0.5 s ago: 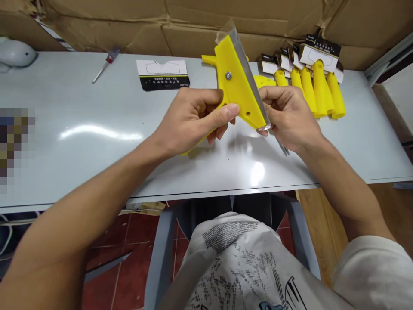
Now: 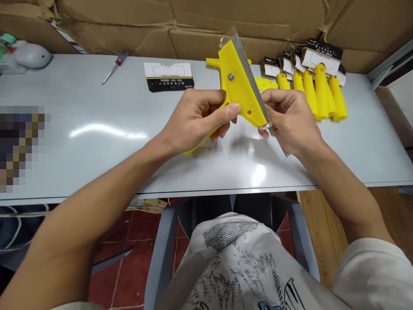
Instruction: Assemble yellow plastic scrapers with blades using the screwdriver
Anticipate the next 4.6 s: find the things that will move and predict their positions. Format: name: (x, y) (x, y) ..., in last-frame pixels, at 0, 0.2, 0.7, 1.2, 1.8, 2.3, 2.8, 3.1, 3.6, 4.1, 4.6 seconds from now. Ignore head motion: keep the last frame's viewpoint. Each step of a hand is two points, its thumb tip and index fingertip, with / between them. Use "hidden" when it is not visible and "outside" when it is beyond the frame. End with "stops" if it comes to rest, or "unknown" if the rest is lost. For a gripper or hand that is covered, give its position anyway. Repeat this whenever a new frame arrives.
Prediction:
yellow scraper with metal blade: (236, 90) (232, 88) (225, 88) (225, 89) (156, 47) (152, 47) (157, 53) (186, 72) (212, 91) stops
small metal screw: hidden hidden hidden hidden hidden hidden hidden (230, 85) (231, 97) (227, 102) hidden
left hand: (257, 111)/(233, 125) (251, 105)/(230, 123) (244, 106)/(232, 104) (245, 106)/(228, 108) (186, 40)/(169, 61) (180, 34)/(161, 60) (189, 48)/(167, 68) (207, 70)/(198, 84) (242, 99)/(226, 107) (247, 110)/(224, 116) (249, 109)/(223, 115)
right hand: (244, 99)/(257, 117) (253, 82)/(250, 113) (230, 116)/(240, 110) (229, 108)/(241, 112) (199, 109)/(196, 119) (211, 105)/(209, 111) (212, 101)/(210, 112) (227, 81)/(226, 85) (230, 102)/(227, 98) (227, 109)/(224, 105) (231, 103)/(239, 97)

